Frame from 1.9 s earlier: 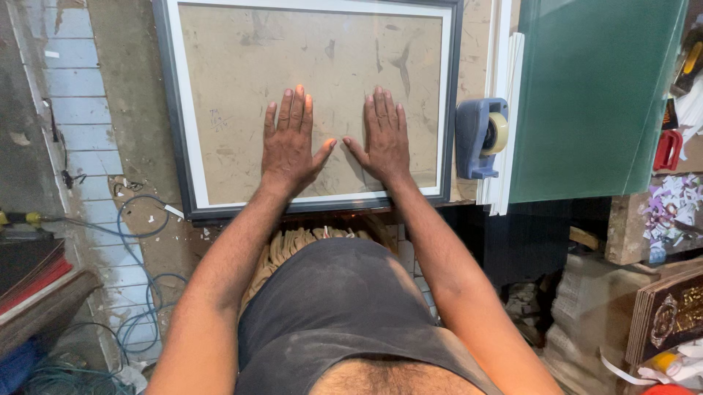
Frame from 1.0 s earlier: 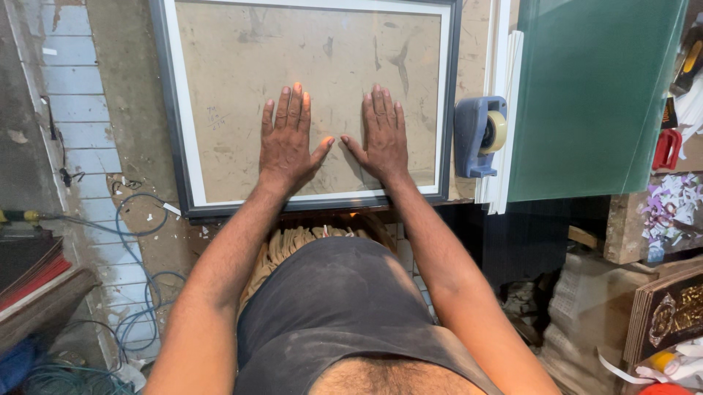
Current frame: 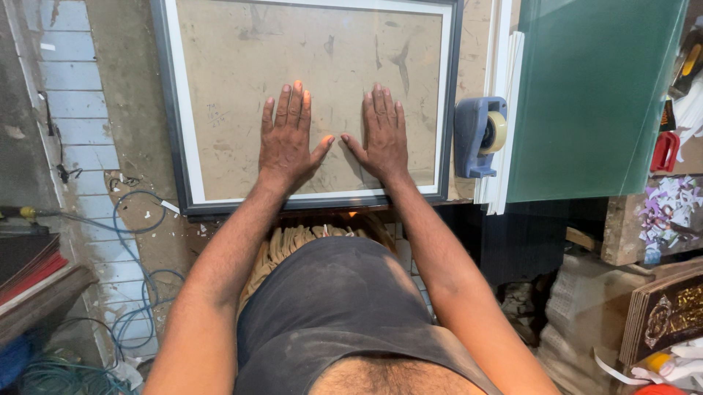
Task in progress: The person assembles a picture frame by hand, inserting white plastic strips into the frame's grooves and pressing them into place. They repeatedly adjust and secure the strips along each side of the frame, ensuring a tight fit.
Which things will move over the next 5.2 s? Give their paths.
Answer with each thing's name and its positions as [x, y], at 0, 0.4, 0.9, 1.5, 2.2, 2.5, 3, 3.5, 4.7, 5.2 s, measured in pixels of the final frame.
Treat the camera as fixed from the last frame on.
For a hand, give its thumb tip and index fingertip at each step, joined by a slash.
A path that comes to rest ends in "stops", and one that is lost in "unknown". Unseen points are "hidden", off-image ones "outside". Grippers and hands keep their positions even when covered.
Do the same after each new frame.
left hand: [330, 140]/[304, 93] [330, 140]/[304, 94] [330, 139]/[303, 93] [235, 225]/[175, 178] [234, 223]/[209, 197] [226, 222]/[188, 196] [210, 224]/[188, 205] [301, 238]/[296, 225] [453, 240]/[444, 236] [470, 247]/[462, 239]
right hand: [343, 136]/[370, 95] [343, 136]/[370, 94] [343, 136]/[370, 94] [425, 203]/[462, 174] [446, 200]/[453, 186] [449, 202]/[458, 186] [444, 201]/[453, 187] [381, 225]/[379, 229] [437, 252]/[443, 240] [541, 270]/[537, 264]

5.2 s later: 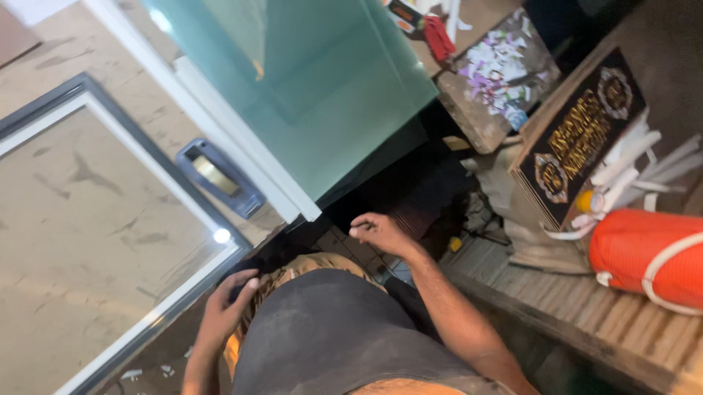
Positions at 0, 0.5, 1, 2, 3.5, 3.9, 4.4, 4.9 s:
long white plastic strip: hidden hidden hidden [225, 128] [99, 349] [114, 340] stops
left hand: [253, 283]/[253, 273] [181, 248]/[181, 242] [170, 283]/[173, 275] [66, 331]/[71, 321] outside outside outside outside
right hand: [351, 233]/[352, 225] [302, 209]/[314, 198] [269, 218]/[274, 195] [263, 213]/[267, 203] [194, 254]/[206, 242] [208, 244]/[217, 235] [211, 244]/[218, 233] [216, 265]/[213, 234]

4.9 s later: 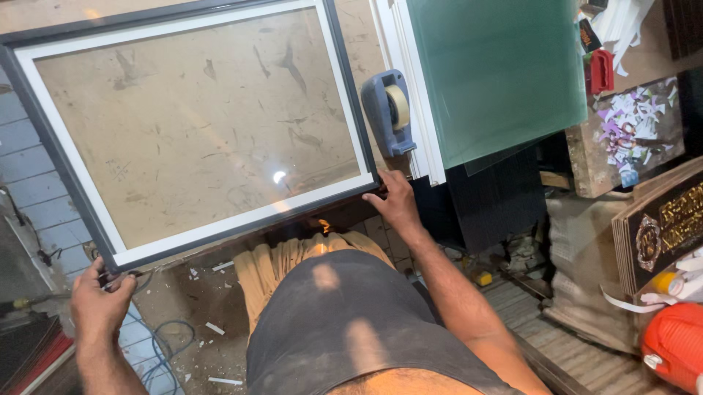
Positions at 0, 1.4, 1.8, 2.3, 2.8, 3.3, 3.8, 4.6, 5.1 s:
long white plastic strip: hidden [430, 90] [45, 76] outside outside outside outside stops
white plastic strip: hidden hidden hidden hidden hidden hidden hidden [428, 72] [457, 36]
left hand: [132, 278]/[102, 259] [180, 227]/[156, 212] [164, 100]/[190, 89] [13, 71]/outside [17, 62]/outside [25, 73]/[11, 69] [75, 215]/[82, 213] [95, 237]/[94, 230] [165, 173]/[155, 169]
right hand: [366, 196]/[378, 169] [443, 160]/[446, 165] [294, 156]/[301, 150] outside outside outside [437, 103]/[443, 104] [438, 151]/[443, 148] [449, 141]/[458, 128]

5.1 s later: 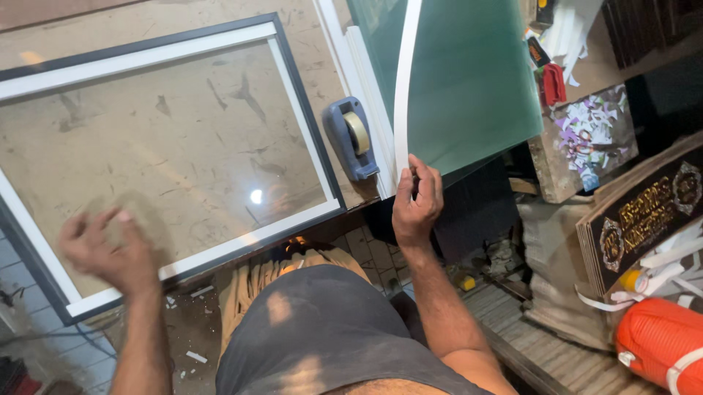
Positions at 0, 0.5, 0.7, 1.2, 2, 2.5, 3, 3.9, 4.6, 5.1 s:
white plastic strip: [403, 77] [294, 106] [294, 107] [303, 110] [303, 111] [304, 112] [304, 114] [299, 111] [303, 114] [304, 114]
left hand: [122, 216]/[112, 213] [298, 164]/[293, 141] [302, 167]/[297, 138] [302, 168]/[305, 145] [305, 173]/[309, 149] [306, 174]/[309, 149] [309, 180]/[308, 150] [311, 201]/[307, 149] stops
right hand: [404, 173]/[411, 162] [313, 168]/[319, 165] [315, 172]/[323, 171] [325, 209]/[329, 191] [364, 153]/[365, 156] [364, 150]/[364, 159] [368, 168]/[369, 173] [340, 201]/[339, 192] [322, 199]/[336, 199] [323, 204]/[338, 200]

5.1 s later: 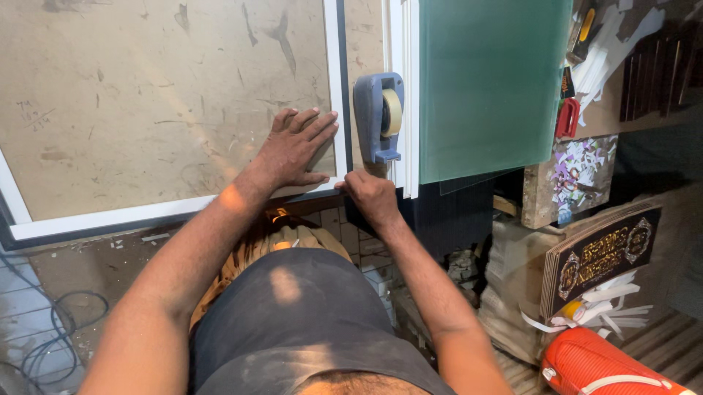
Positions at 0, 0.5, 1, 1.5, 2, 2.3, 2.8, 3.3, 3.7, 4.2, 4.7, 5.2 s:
left hand: [323, 182]/[332, 125] [321, 182]/[331, 127] [323, 181]/[331, 125] [325, 170]/[332, 117] [342, 151]/[334, 111] [371, 81]/[370, 69] outside outside outside outside outside outside
right hand: [336, 185]/[352, 184] [402, 154]/[405, 152] [396, 149]/[388, 151] [386, 156]/[385, 157] [381, 148]/[383, 144] [369, 85]/[377, 67] outside outside outside outside outside [416, 82]/[418, 74]

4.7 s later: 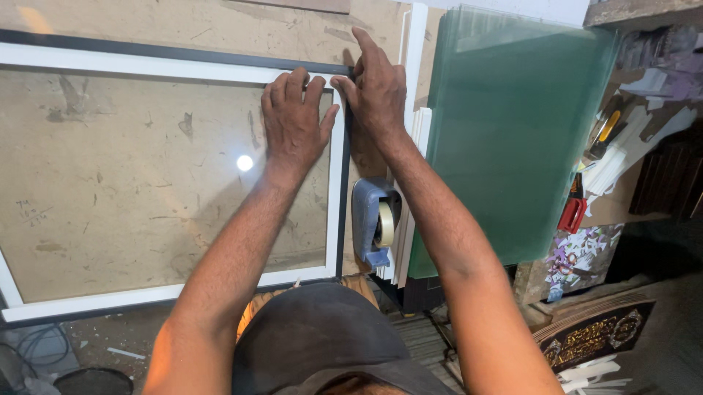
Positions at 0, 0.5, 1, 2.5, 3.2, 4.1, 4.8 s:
white plastic strip: hidden hidden hidden hidden hidden [416, 212] [390, 300]
left hand: [334, 111]/[322, 83] [333, 108]/[338, 74] [336, 107]/[332, 60] [211, 204]/[201, 169] outside [230, 311]/[230, 288] [320, 370]/[328, 337]
right hand: [334, 80]/[356, 35] [415, 228]/[420, 216] [381, 257]/[383, 254] [324, 281]/[334, 283] outside [405, 294]/[432, 294] [374, 373]/[404, 368]

